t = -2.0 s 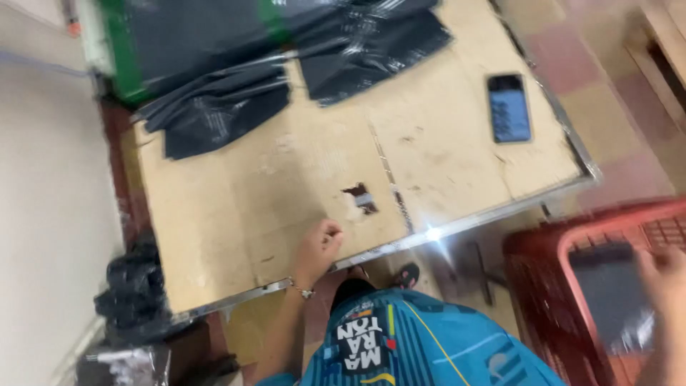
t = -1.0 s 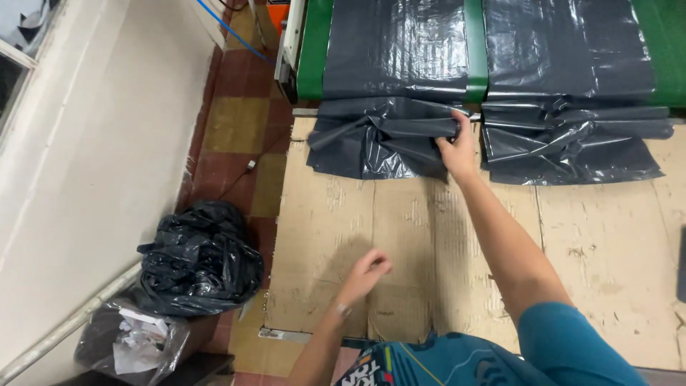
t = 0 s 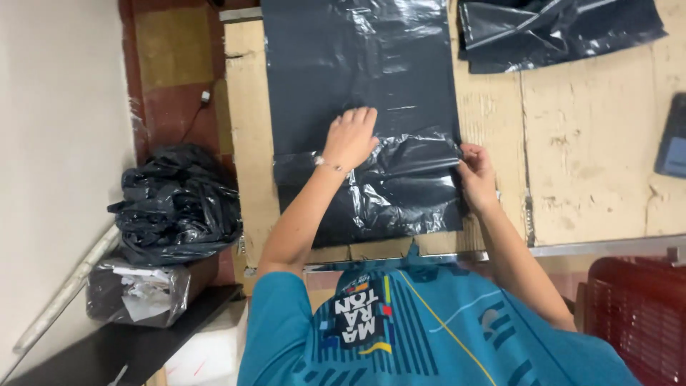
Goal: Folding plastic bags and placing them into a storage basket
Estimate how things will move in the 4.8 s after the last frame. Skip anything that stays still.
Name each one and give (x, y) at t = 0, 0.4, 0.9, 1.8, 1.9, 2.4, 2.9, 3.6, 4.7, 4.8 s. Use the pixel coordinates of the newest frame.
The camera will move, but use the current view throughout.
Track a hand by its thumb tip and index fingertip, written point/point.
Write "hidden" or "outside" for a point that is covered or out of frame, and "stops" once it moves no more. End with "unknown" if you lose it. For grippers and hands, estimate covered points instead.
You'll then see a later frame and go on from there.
black plastic bag bundle: (359, 75) (375, 101) (380, 96) (389, 89) (392, 100) (431, 172) (462, 346) (379, 154) (374, 210) (377, 210)
left hand: (376, 142)/(374, 111) (380, 198)/(375, 201) (378, 239)/(373, 217) (385, 245)/(387, 232) (384, 244)/(387, 231) (293, 268)/(297, 261) (214, 374)/(233, 382) (287, 113)/(275, 106) (290, 183)/(270, 169) (319, 228)/(297, 214)
right hand: (456, 161)/(463, 147) (462, 169)/(447, 165) (441, 174)/(448, 166) (464, 142)/(464, 152) (450, 153)/(465, 152) (483, 218)/(475, 200) (558, 320)/(551, 310) (443, 87)/(458, 82) (431, 237)/(421, 227) (434, 239)/(424, 229)

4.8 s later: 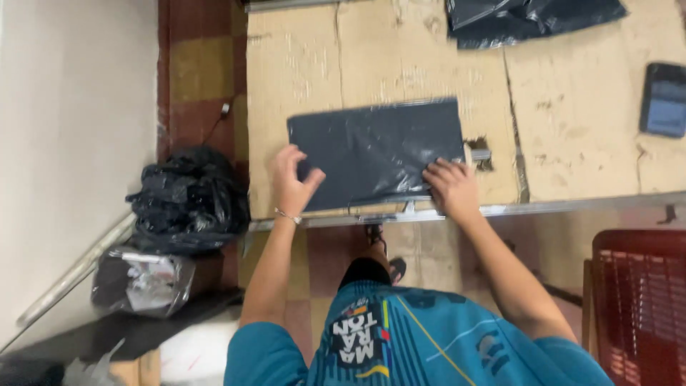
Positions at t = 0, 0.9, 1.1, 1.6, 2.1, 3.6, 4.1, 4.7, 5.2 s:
black plastic bag bundle: (377, 153) (410, 172) (420, 170) (322, 142) (319, 129) stops
black plastic bag bundle: outside outside outside outside outside (548, 95) (536, 80) (477, 79) (484, 75)
left hand: (324, 172)/(304, 157) (367, 126)/(379, 157) (379, 140)/(359, 131) (289, 107)/(277, 110) (426, 86)/(423, 88) (442, 157)/(428, 151) (410, 70)/(408, 81) (417, 133)/(400, 134) (509, 83)/(510, 71)
right hand: (432, 186)/(421, 175) (418, 215)/(407, 218) (431, 188)/(429, 198) (581, 39)/(595, 30) outside (685, 161)/(684, 145) outside (542, 27)/(546, 25) (535, 12)/outside

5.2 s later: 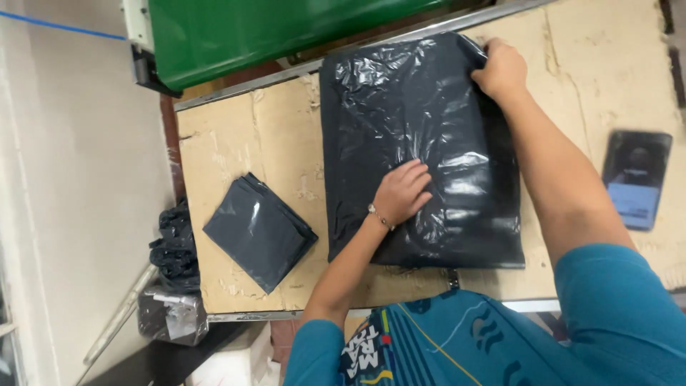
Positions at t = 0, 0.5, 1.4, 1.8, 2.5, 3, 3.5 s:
black plastic bag bundle: (421, 155) (410, 219) (422, 226) (460, 256) (470, 275) (248, 241) (262, 238)
left hand: (429, 189)/(429, 176) (314, 156)/(343, 156) (363, 269)/(361, 263) (431, 209)/(432, 235) (469, 232)/(462, 224) (219, 212)/(205, 213) (253, 197)/(237, 179)
right hand: (478, 73)/(489, 53) (492, 235)/(490, 234) (389, 287)/(393, 256) (456, 296)/(447, 297) (518, 285)/(532, 280) (298, 256)/(305, 245) (288, 245)/(306, 217)

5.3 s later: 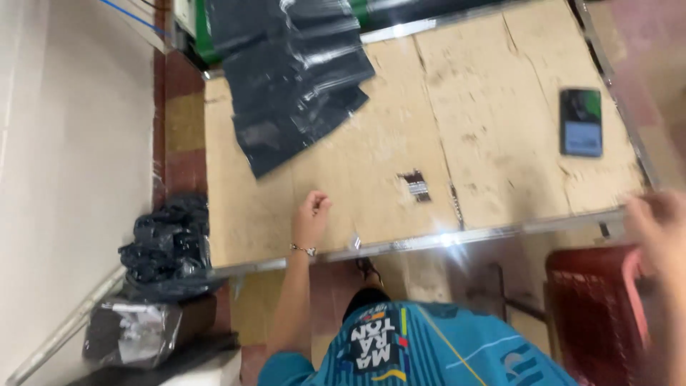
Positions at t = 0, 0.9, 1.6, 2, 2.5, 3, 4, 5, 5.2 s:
black plastic bag bundle: (292, 64) (260, 44) (249, 64) (227, 79) (280, 112) (296, 144) (299, 248) (289, 98) (289, 100)
left hand: (327, 200)/(325, 197) (261, 162)/(243, 151) (249, 180)/(244, 175) (338, 182)/(338, 176) (239, 201)/(245, 200) (249, 228)/(245, 230) (245, 336)/(240, 317) (236, 143)/(241, 144) (257, 178)/(254, 180)
right hand: (584, 174)/(593, 172) (337, 74)/(350, 70) (305, 108)/(312, 105) (278, 111)/(287, 105) (379, 153)/(388, 155) (380, 193)/(384, 194) (427, 299)/(436, 280) (367, 154)/(388, 155) (368, 162)/(392, 156)

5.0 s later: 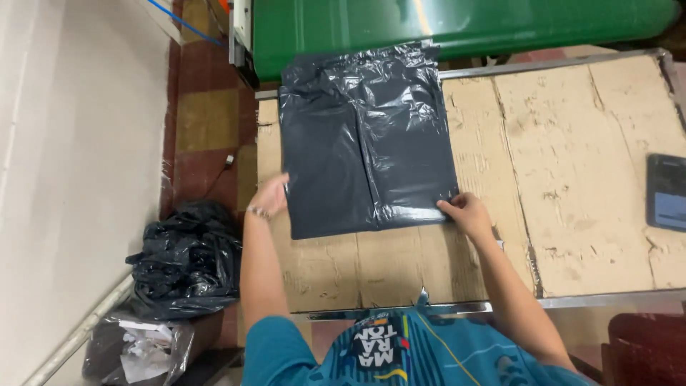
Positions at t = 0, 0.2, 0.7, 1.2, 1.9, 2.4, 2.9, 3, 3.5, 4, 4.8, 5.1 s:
black plastic bag bundle: (367, 142) (368, 145) (369, 152) (382, 182) (382, 189) (378, 196) (392, 222) (394, 223) (393, 216) (421, 239) (533, 281) outside
left hand: (288, 176)/(291, 175) (309, 215)/(303, 215) (306, 230)/(300, 234) (328, 267)/(318, 265) (371, 221)/(362, 203) (349, 190)/(362, 189) (285, 218)/(284, 209) (311, 205)/(304, 200) (364, 285)/(348, 250) (372, 245)/(380, 248) (509, 276)/(499, 280) outside
right hand: (437, 204)/(454, 204) (437, 212)/(460, 206) (450, 219)/(466, 205) (376, 271)/(369, 243) (412, 130)/(423, 89) (416, 143)/(423, 134) (488, 225)/(481, 224) (481, 207)/(469, 202) (435, 214)/(443, 185) (427, 284)/(423, 294) (567, 283)/(601, 249) outside

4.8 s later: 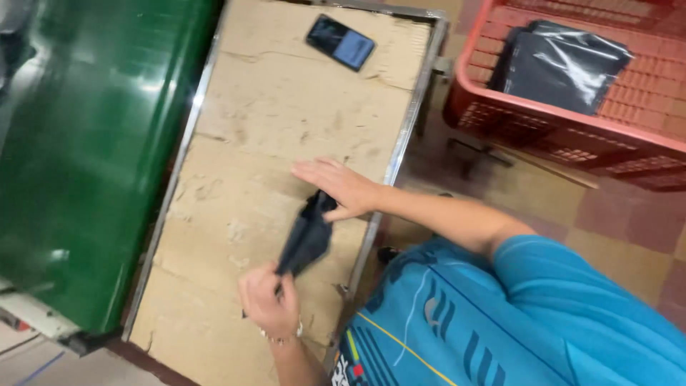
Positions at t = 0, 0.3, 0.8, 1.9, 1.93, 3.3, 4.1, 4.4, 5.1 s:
black plastic bag bundle: (305, 238) (476, 95) (571, 69) (579, 74) (572, 78) (560, 88) (555, 52) stops
left hand: (276, 271)/(278, 278) (387, 232)/(370, 238) (557, 9)/(521, 32) (559, 40)/(544, 42) (548, 42)/(534, 46) (540, 62)/(518, 58) (417, 189)/(410, 174) (329, 263)/(331, 259) (295, 281)/(297, 277)
right hand: (317, 212)/(297, 176) (508, 80)/(502, 87) (583, 67)/(582, 70) (609, 68)/(608, 75) (604, 69)/(603, 77) (596, 59)/(583, 78) (517, 77)/(517, 47) outside (327, 64)/(333, 28)

